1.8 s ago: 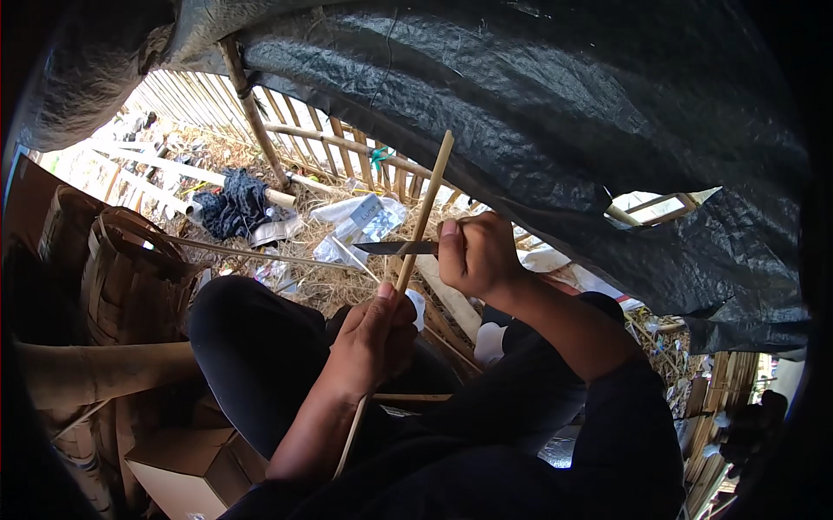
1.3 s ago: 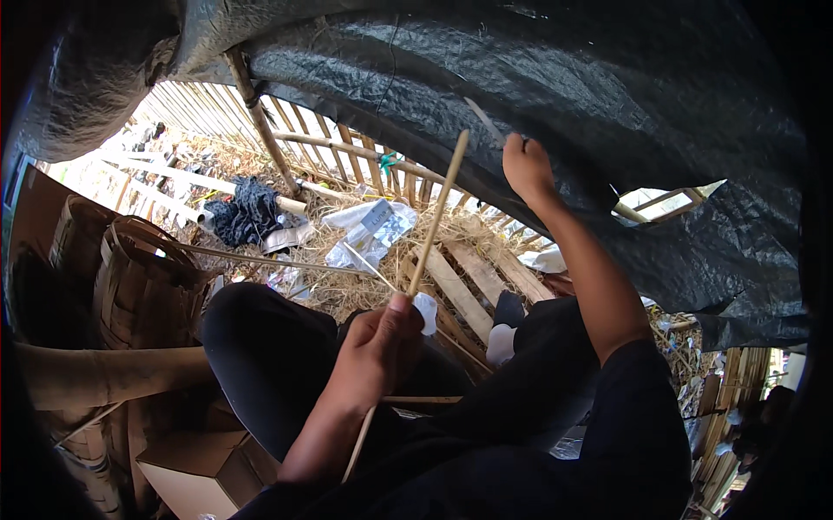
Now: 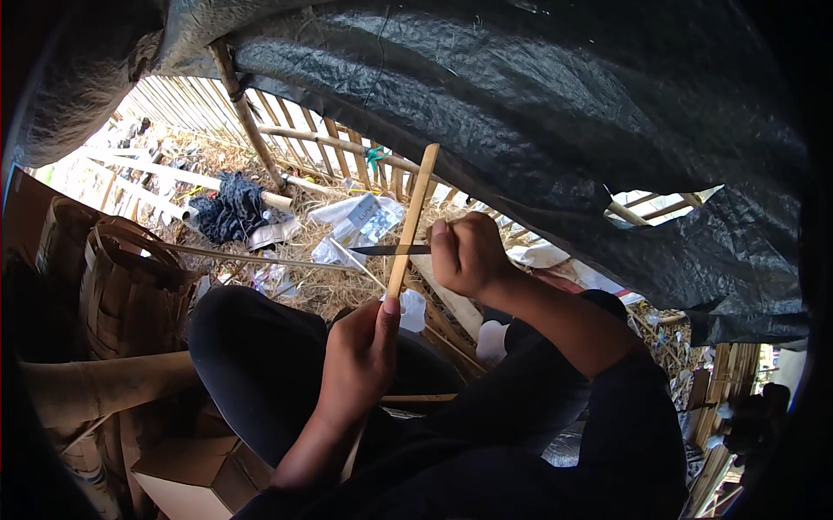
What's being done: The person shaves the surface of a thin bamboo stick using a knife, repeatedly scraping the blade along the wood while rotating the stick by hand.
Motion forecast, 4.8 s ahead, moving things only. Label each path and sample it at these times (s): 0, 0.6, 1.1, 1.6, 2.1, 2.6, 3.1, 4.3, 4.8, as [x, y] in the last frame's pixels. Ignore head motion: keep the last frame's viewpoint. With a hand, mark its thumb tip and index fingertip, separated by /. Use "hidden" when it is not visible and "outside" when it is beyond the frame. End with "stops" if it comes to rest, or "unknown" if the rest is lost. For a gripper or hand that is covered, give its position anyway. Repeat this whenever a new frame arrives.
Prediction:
thin bamboo stick: [394, 289] [401, 288] [407, 292] [411, 293] [403, 293] [391, 286] [393, 288] [393, 281] [397, 282]
knife with pink handle: [422, 250] [477, 144] [470, 147] [467, 155] [447, 167] [420, 204] [427, 194] [415, 213] [422, 214]
left hand: [395, 298]/[395, 334] [397, 300]/[407, 344] [396, 300]/[401, 345] [402, 299]/[406, 342] [392, 300]/[396, 345] [386, 294]/[392, 339] [395, 296]/[394, 336] [384, 281]/[396, 325] [385, 281]/[398, 326]
right hand: [435, 223]/[449, 252] [491, 128]/[482, 166] [480, 154]/[475, 178] [472, 155]/[477, 189] [446, 175]/[473, 216] [429, 198]/[463, 236] [429, 197]/[452, 233] [423, 201]/[454, 239] [426, 207]/[454, 241]

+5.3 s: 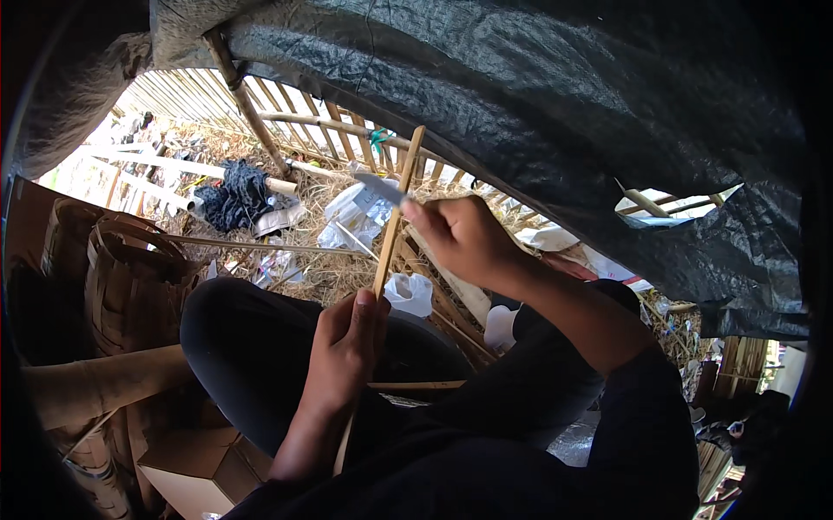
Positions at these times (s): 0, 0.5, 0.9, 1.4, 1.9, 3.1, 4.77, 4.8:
knife with pink handle: [405, 203] [402, 201] [418, 166] [418, 173] [417, 170] [416, 167] [390, 216] [396, 200]
right hand: [407, 198]/[436, 230] [405, 205]/[444, 238] [414, 180]/[452, 219] [413, 183]/[452, 226] [413, 186]/[450, 229] [413, 182]/[452, 229] [393, 233]/[425, 262] [399, 215]/[431, 251]

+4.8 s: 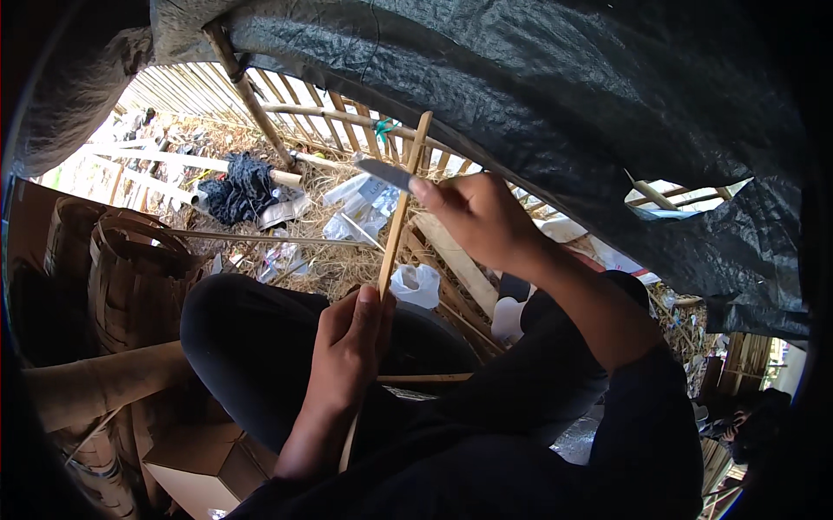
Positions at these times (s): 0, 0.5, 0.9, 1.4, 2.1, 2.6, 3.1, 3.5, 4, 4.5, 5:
knife with pink handle: [413, 185] [419, 186] [397, 233] [408, 201] [420, 176] [416, 193] [403, 226] [390, 255] [403, 224] [403, 201] [407, 187]
right hand: [415, 200]/[447, 238] [417, 203]/[460, 243] [413, 209]/[456, 250] [418, 195]/[456, 236] [420, 189]/[457, 234] [412, 215]/[459, 256] [409, 209]/[452, 253] [401, 230]/[444, 272] [416, 204]/[455, 249] [407, 215]/[444, 255] [405, 206]/[440, 246]

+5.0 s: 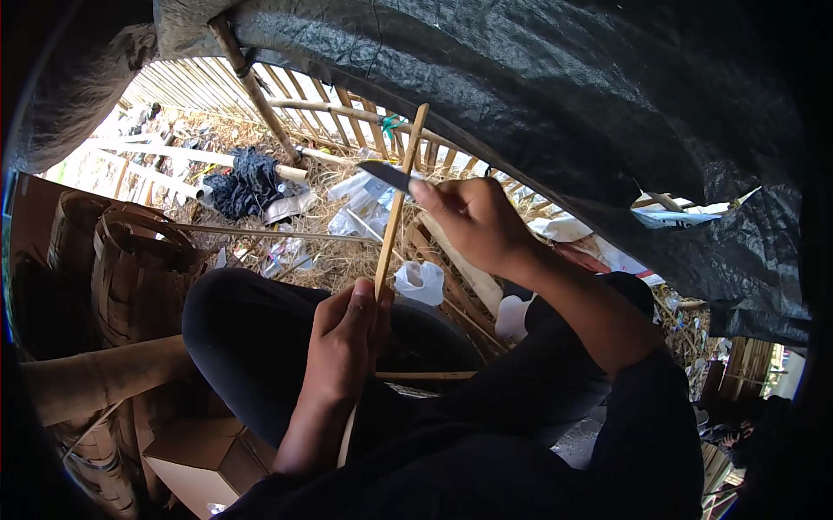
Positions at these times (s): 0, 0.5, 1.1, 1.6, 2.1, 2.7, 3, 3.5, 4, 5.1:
thin bamboo stick: [381, 273] [398, 274] [401, 275] [417, 273] [400, 273] [416, 277] [416, 277] [409, 274] [415, 279] [404, 282]
knife with pink handle: [413, 186] [503, 101] [452, 233] [436, 274] [533, 132] [445, 245] [457, 214] [530, 123] [486, 145] [425, 223]
left hand: [363, 271]/[390, 306] [378, 274]/[404, 313] [380, 264]/[397, 309] [402, 266]/[412, 311] [382, 264]/[396, 310] [403, 270]/[409, 322] [402, 272]/[407, 324] [388, 273]/[405, 326] [395, 275]/[405, 328] [387, 277]/[401, 324]
right hand: [410, 205]/[445, 246] [507, 101]/[520, 148] [455, 218]/[473, 239] [445, 245]/[461, 264] [538, 128]/[534, 176] [463, 219]/[477, 244] [471, 193]/[484, 220] [527, 122]/[529, 143] [489, 148]/[504, 186] [433, 226]/[462, 250]

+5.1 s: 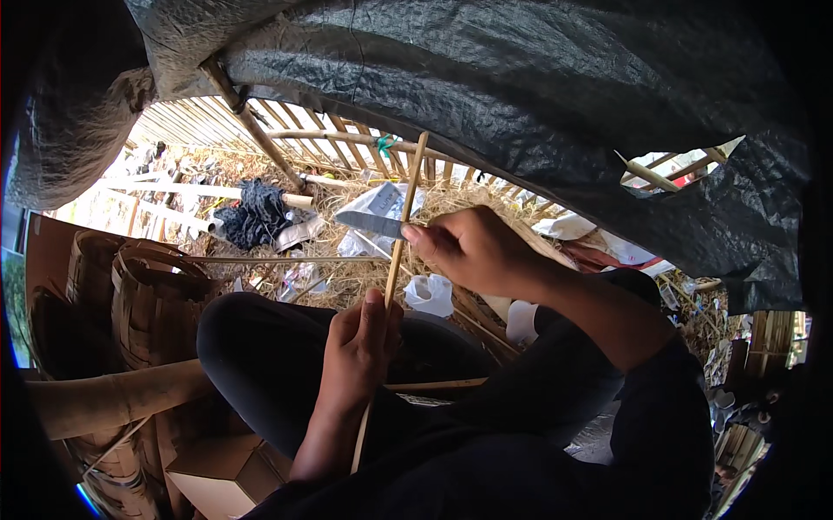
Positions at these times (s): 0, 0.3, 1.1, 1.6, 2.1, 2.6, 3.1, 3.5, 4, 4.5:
knife with pink handle: [405, 231] [406, 218] [391, 244] [396, 240] [395, 225] [396, 223] [402, 204] [401, 243] [391, 248] [382, 267]
right hand: [411, 232]/[445, 253] [418, 203]/[461, 235] [401, 227]/[444, 252] [402, 229]/[440, 252] [404, 213]/[439, 238] [405, 213]/[440, 240] [403, 212]/[439, 241] [402, 230]/[434, 254] [396, 242]/[433, 265] [390, 254]/[430, 277]

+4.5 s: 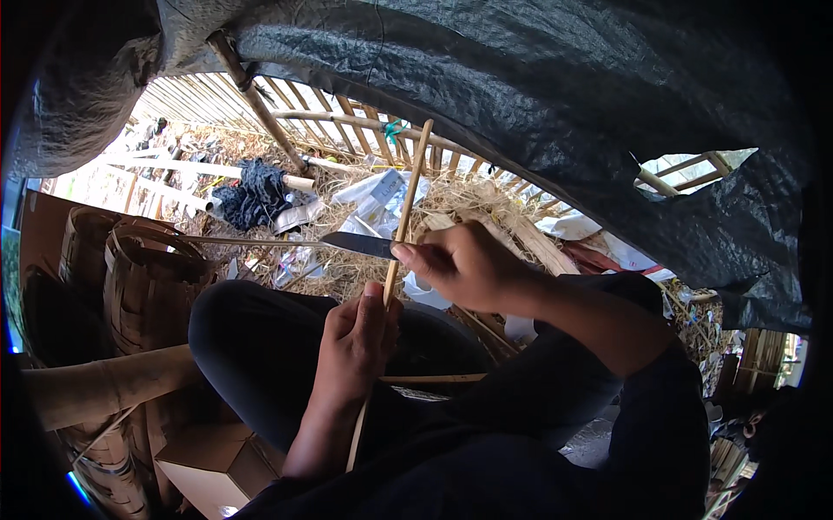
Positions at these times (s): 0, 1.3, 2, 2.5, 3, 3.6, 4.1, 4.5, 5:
thin bamboo stick: [389, 282] [366, 282] [386, 283] [404, 291] [449, 261] [405, 256] [425, 253] [420, 252] [412, 261]
knife with pink handle: [394, 250] [531, 110] [422, 262] [460, 171] [542, 87] [446, 223] [430, 262] [431, 256] [476, 160]
left hand: [370, 275]/[397, 319] [354, 268]/[373, 316] [363, 280]/[390, 318] [385, 276]/[413, 311] [438, 290]/[446, 319] [387, 259]/[409, 309] [412, 257]/[425, 287] [405, 264]/[417, 284] [396, 263]/[411, 301]
right hand: [405, 236]/[443, 263] [523, 115]/[531, 127] [451, 221]/[461, 205] [422, 194]/[439, 184] [492, 98]/[507, 103] [452, 224]/[472, 221] [439, 241]/[459, 258] [434, 234]/[450, 248] [484, 146]/[496, 172]

